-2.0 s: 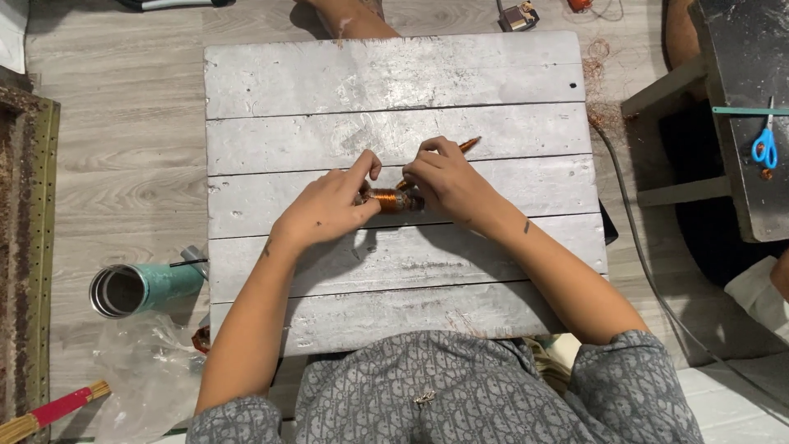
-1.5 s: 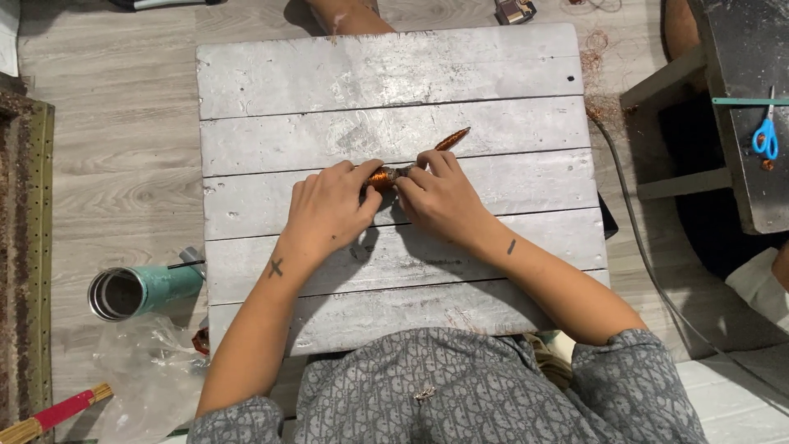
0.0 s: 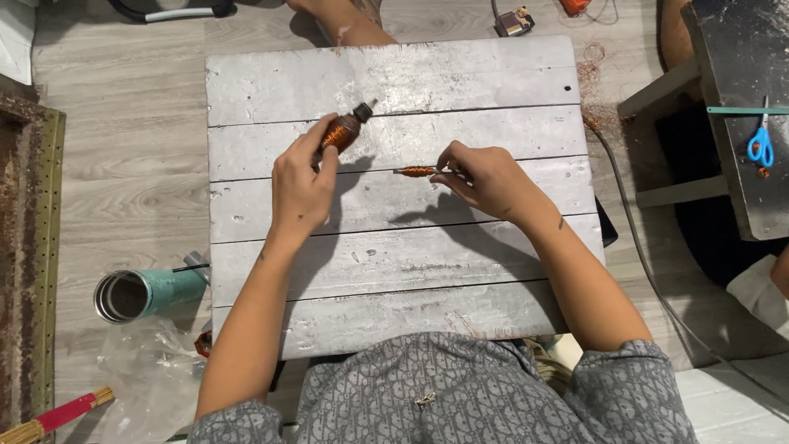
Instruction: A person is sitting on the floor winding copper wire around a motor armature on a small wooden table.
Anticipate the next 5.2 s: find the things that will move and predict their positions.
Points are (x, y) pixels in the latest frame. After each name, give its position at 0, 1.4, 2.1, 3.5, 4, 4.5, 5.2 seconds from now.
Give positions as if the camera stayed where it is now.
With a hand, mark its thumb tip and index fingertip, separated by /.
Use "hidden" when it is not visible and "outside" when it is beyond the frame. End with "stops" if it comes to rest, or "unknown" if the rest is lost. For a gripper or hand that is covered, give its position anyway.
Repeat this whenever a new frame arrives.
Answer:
copper-wound motor armature: (340, 134) (291, 117) (211, 107) (196, 94) (296, 114) (382, 137) (384, 97)
orange and silver pen: (444, 171) (439, 177) (459, 171) (489, 133) (516, 154) stops
left hand: (329, 146)/(335, 114) (286, 114)/(290, 102) (194, 102)/(207, 97) (185, 92)/(192, 82) (316, 112)/(301, 86) (398, 147)/(393, 118) (396, 95)/(381, 78)
right hand: (442, 172)/(444, 164) (422, 186)/(425, 168) (446, 173)/(446, 160) (474, 129)/(481, 127) (435, 144)/(431, 107) (480, 87)/outside (405, 126)/(404, 137)

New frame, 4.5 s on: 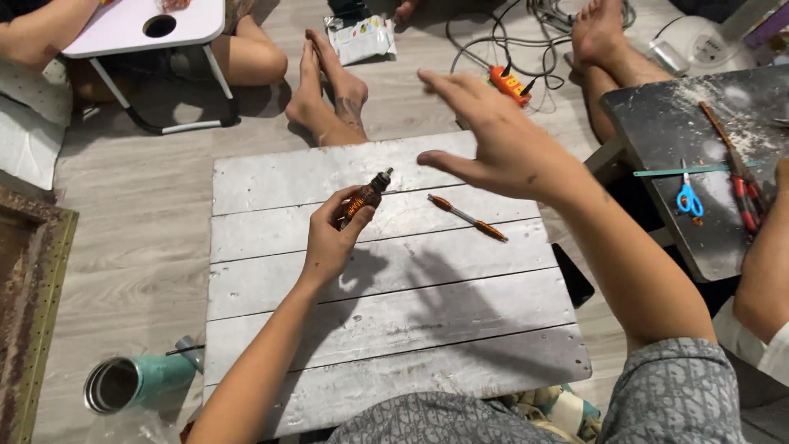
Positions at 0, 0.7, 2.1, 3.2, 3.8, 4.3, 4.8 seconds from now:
copper-wound motor armature: (360, 205) (361, 175) (372, 207) (369, 223) (366, 216) (359, 204) (385, 253)
orange and silver pen: (467, 218) (467, 218) (467, 218) (467, 218) (467, 218) (449, 229) (438, 211)
left hand: (373, 211)/(368, 190) (370, 173)/(358, 162) (389, 218)/(383, 207) (375, 229)/(375, 230) (379, 227)/(370, 227) (370, 197)/(363, 225) (389, 267)/(383, 255)
right hand: (421, 162)/(421, 73) (378, 196)/(379, 205) (386, 198)/(387, 199) (378, 216)/(381, 221) (377, 214)/(377, 214) (390, 225)/(383, 223) (394, 213)/(387, 214)

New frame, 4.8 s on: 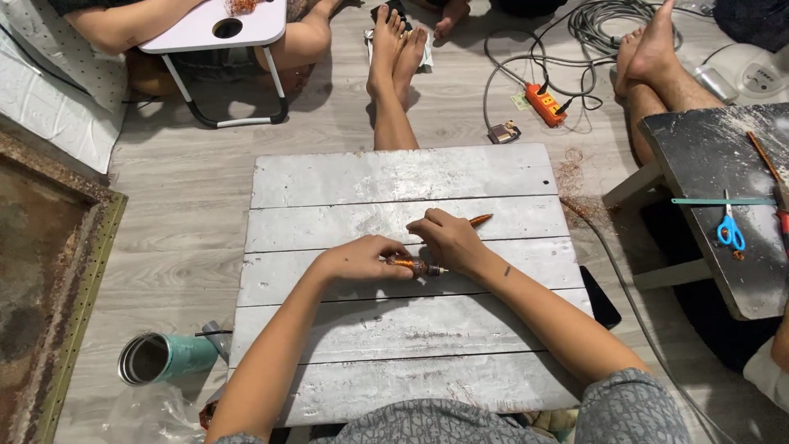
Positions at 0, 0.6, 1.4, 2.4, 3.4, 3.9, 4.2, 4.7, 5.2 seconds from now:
copper-wound motor armature: (407, 265) (388, 233) (358, 212) (254, 208) (260, 210) (266, 219) (261, 221) (265, 214) (317, 232)
orange and silver pen: (461, 228) (461, 252) (419, 247) hidden (470, 233) stops
left hand: (410, 278)/(404, 267) (398, 241)/(394, 244) (351, 200)/(366, 224) (235, 198)/(263, 199) (240, 204)/(268, 211) (245, 203)/(266, 225) (241, 203)/(261, 227) (248, 207)/(273, 220) (312, 221)/(326, 218)
right hand: (419, 227)/(411, 227) (396, 245)/(405, 247) (408, 250)/(407, 236) (448, 231)/(451, 218) (219, 133)/(184, 84) (220, 134)/(180, 93) (210, 134)/(168, 93) (265, 209)/(257, 163) (355, 238)/(351, 248)

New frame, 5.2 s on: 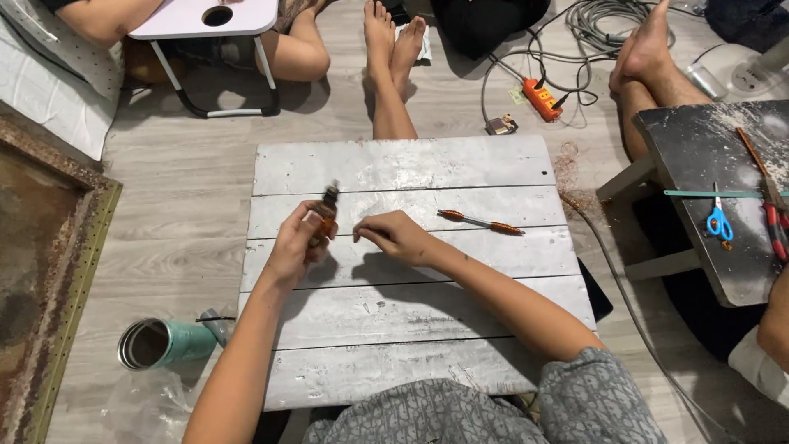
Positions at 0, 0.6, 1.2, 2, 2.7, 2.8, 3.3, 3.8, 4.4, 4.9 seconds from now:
copper-wound motor armature: (322, 222) (362, 233) (379, 263) (384, 263) (378, 228) (375, 223) (340, 195) (261, 175) (170, 175) (163, 184)
orange and silver pen: (481, 223) (481, 223) (481, 223) (441, 228) (444, 265) (454, 268) hidden hidden hidden hidden
left hand: (317, 211)/(330, 209) (360, 239)/(354, 231) (377, 265)/(368, 256) (377, 263)/(379, 255) (381, 231)/(386, 233) (376, 224)/(384, 224) (338, 188)/(348, 212) (245, 166)/(273, 167) (148, 174)/(179, 167) (143, 182)/(174, 175)
right hand: (359, 229)/(355, 238) (377, 240)/(379, 245) (394, 232)/(393, 242) (393, 251)/(395, 248) (398, 258)/(393, 254) (399, 255)/(393, 256) (409, 247)/(403, 253) (422, 237)/(425, 249) (427, 238)/(423, 241) (438, 229)/(429, 225)

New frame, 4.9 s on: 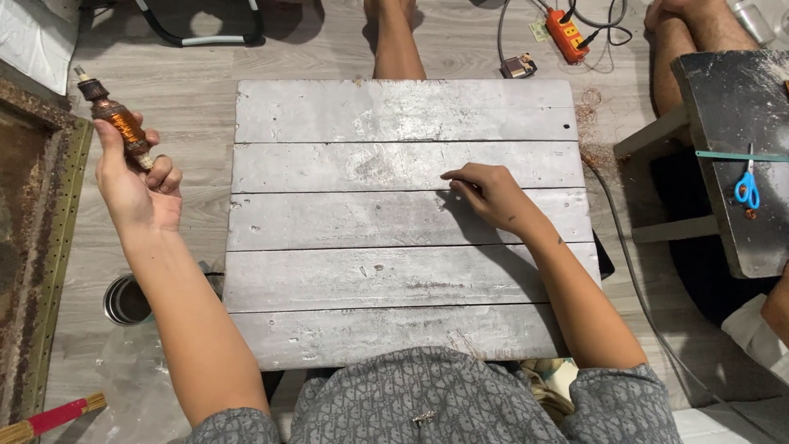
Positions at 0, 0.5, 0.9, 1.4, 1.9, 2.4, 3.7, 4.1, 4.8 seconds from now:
copper-wound motor armature: (121, 127) (107, 131) (128, 125) (284, 141) (360, 173) (388, 202) (406, 203) (406, 203) (410, 179)
orange and silver pen: hidden hidden (521, 196) (533, 187) (533, 187) (533, 187) (533, 187) (533, 187) (503, 203)
left hand: (92, 125)/(134, 115) (79, 128)/(117, 119) (108, 121)/(142, 112) (298, 142)/(300, 140) (366, 178)/(371, 163) (389, 216)/(377, 197) (401, 215)/(393, 194) (411, 219)/(396, 198) (413, 193)/(410, 172)
right hand: (455, 185)/(444, 179) (474, 167)/(470, 157) (488, 160)/(488, 146) (381, 197)/(372, 158) (391, 200)/(386, 223) (409, 210)/(406, 216) (417, 206)/(418, 223) (420, 200)/(424, 202) (428, 199)/(429, 207)

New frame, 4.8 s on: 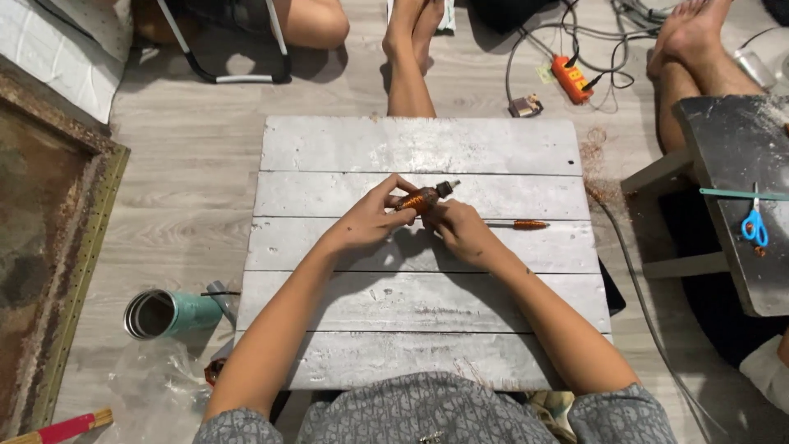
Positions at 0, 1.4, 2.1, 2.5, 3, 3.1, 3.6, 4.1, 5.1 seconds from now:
copper-wound motor armature: (415, 201) (400, 189) (343, 161) (272, 142) (229, 135) (242, 137) (276, 142) (316, 152) (398, 191)
orange and silver pen: (503, 224) (489, 234) (472, 213) (484, 204) (511, 196) (510, 200) (509, 203) (518, 201) (517, 201)
left hand: (419, 214)/(417, 194) (405, 187)/(410, 197) (342, 155)/(358, 159) (265, 132)/(285, 132) (217, 128)/(238, 126) (235, 130)/(254, 130) (270, 133)/(287, 135) (317, 141)/(329, 154) (403, 199)/(410, 189)
right hand: (433, 221)/(434, 229) (427, 220)/(412, 214) (439, 212)/(438, 198) (457, 190)/(453, 182) (483, 174)/(481, 169) (482, 183)/(481, 176) (480, 185)/(480, 178) (491, 188)/(492, 175) (427, 215)/(419, 212)

